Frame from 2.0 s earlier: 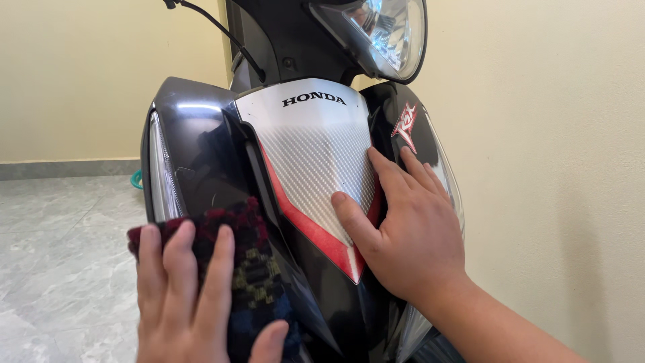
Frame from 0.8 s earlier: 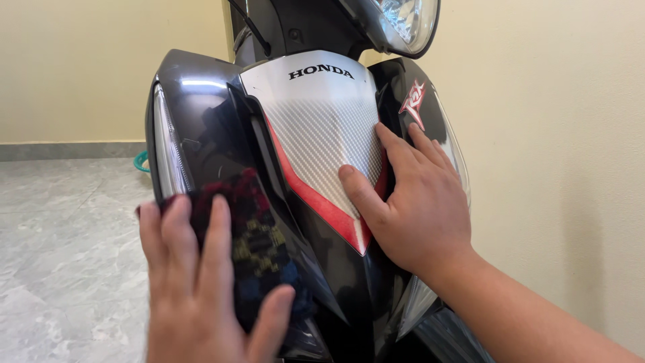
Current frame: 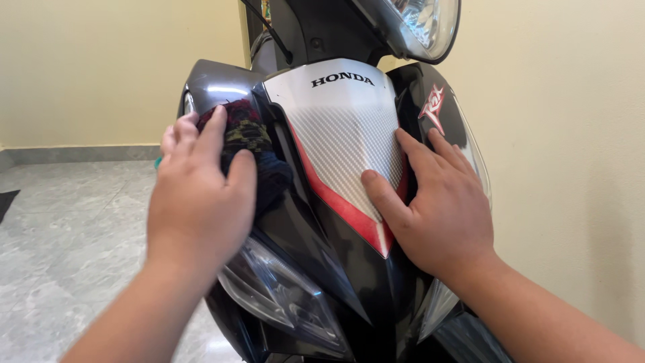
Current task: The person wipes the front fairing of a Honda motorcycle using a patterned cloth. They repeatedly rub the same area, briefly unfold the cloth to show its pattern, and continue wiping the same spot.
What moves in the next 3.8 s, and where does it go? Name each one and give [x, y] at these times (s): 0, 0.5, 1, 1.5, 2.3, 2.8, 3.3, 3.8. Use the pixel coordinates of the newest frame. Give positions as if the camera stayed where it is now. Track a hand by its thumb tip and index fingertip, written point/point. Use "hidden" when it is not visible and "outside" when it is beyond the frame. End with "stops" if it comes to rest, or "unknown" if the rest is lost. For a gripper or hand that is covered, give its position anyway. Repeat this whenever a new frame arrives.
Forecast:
dark patterned cloth: [234, 156] [232, 152] [220, 149] [223, 172] [229, 186] [227, 178] [225, 160] [222, 149]
left hand: [242, 158]/[221, 116] [300, 172]/[209, 108] [255, 159]/[195, 112] [255, 176]/[194, 127] [272, 196]/[204, 146] [267, 187]/[201, 141] [260, 167]/[197, 128] [253, 160]/[193, 123]

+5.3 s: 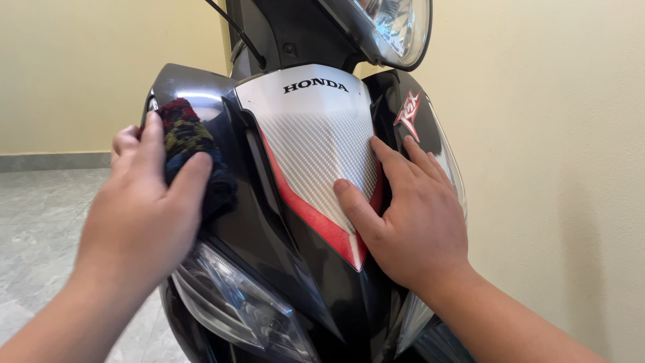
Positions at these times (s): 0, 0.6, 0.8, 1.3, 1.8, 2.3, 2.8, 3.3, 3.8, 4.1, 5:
dark patterned cloth: [183, 156] [182, 161] [214, 262] [200, 219] [193, 193] [188, 182] [182, 164] [179, 159] [178, 158] [211, 252] [183, 172]
left hand: [206, 160]/[158, 121] [205, 157]/[154, 127] [259, 272]/[190, 208] [239, 238]/[170, 180] [231, 207]/[174, 156] [218, 197]/[161, 150] [216, 170]/[150, 134] [194, 163]/[141, 130] [191, 163]/[145, 134] [246, 264]/[177, 202] [213, 182]/[155, 141]

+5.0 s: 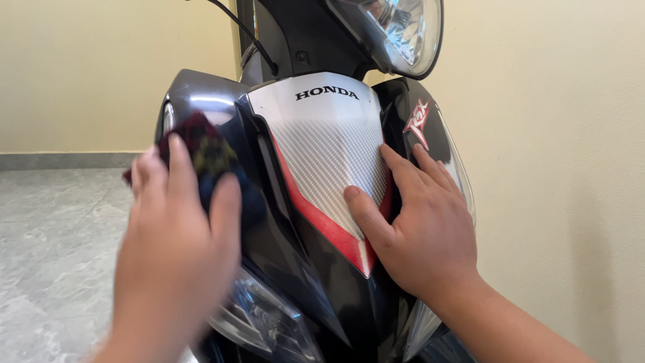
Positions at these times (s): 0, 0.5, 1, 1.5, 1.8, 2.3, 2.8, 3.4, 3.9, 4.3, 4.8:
dark patterned cloth: [200, 175] [200, 157] [196, 153] [198, 149] [226, 265] [240, 278] [236, 257] [235, 271] [228, 280] [205, 171] [196, 167]
left hand: [229, 185]/[173, 144] [225, 162]/[177, 127] [205, 158]/[168, 121] [210, 150]/[168, 118] [252, 283]/[193, 215] [292, 294]/[220, 230] [291, 268]/[225, 207] [288, 293]/[224, 219] [273, 289]/[194, 228] [241, 177]/[185, 135] [210, 174]/[171, 136]

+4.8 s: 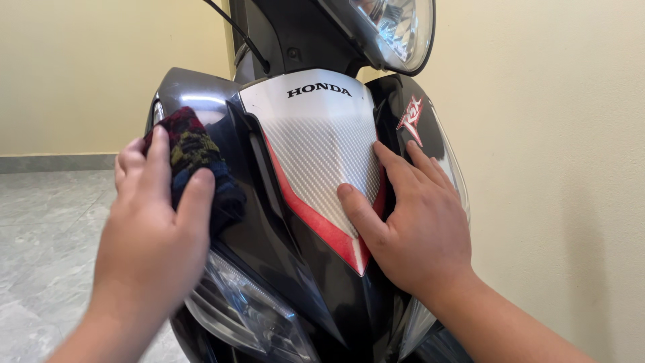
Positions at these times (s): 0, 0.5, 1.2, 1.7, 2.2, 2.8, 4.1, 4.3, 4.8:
dark patterned cloth: [187, 167] [189, 155] [174, 112] [202, 193] [199, 190] [247, 276] [217, 264] [195, 178] [201, 210]
left hand: [201, 174]/[161, 135] [206, 160]/[164, 121] [184, 98]/[152, 72] [222, 190]/[183, 133] [230, 201]/[184, 147] [316, 297]/[254, 236] [285, 282]/[206, 209] [228, 179]/[178, 125] [237, 222]/[183, 157]

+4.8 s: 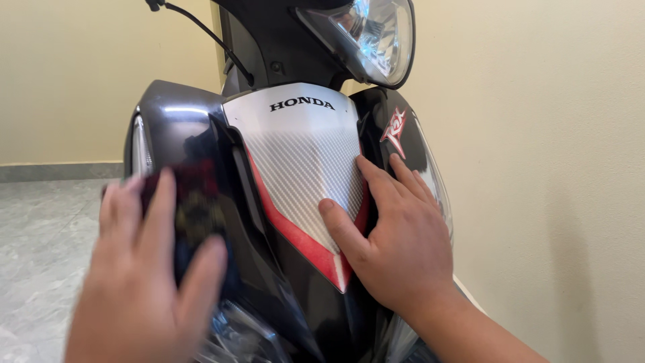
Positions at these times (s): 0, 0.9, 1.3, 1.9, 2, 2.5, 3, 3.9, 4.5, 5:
dark patterned cloth: [181, 230] [170, 180] [184, 199] [187, 228] [174, 174] [175, 216] [192, 271] [172, 209] [178, 222] [173, 177]
left hand: [218, 241]/[163, 176] [206, 189]/[147, 142] [215, 196]/[168, 143] [218, 234]/[170, 168] [201, 180]/[152, 137] [234, 234]/[154, 162] [253, 280]/[188, 216] [223, 220]/[173, 165] [238, 234]/[179, 176] [217, 181]/[172, 141]

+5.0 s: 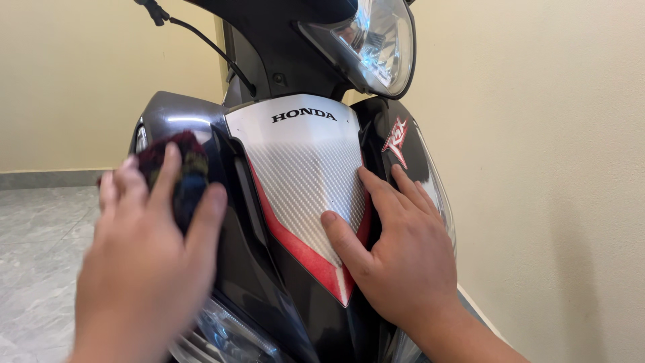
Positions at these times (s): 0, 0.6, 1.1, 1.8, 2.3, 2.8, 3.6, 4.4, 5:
dark patterned cloth: [171, 187] [156, 129] [171, 230] [161, 185] [182, 270] [176, 278] [159, 171] [152, 146] [156, 137]
left hand: [216, 191]/[172, 150] [189, 120]/[155, 102] [207, 241]/[170, 190] [197, 187]/[157, 154] [200, 288]/[190, 227] [227, 308]/[175, 238] [174, 173]/[157, 144] [171, 142]/[154, 123] [171, 122]/[156, 114]

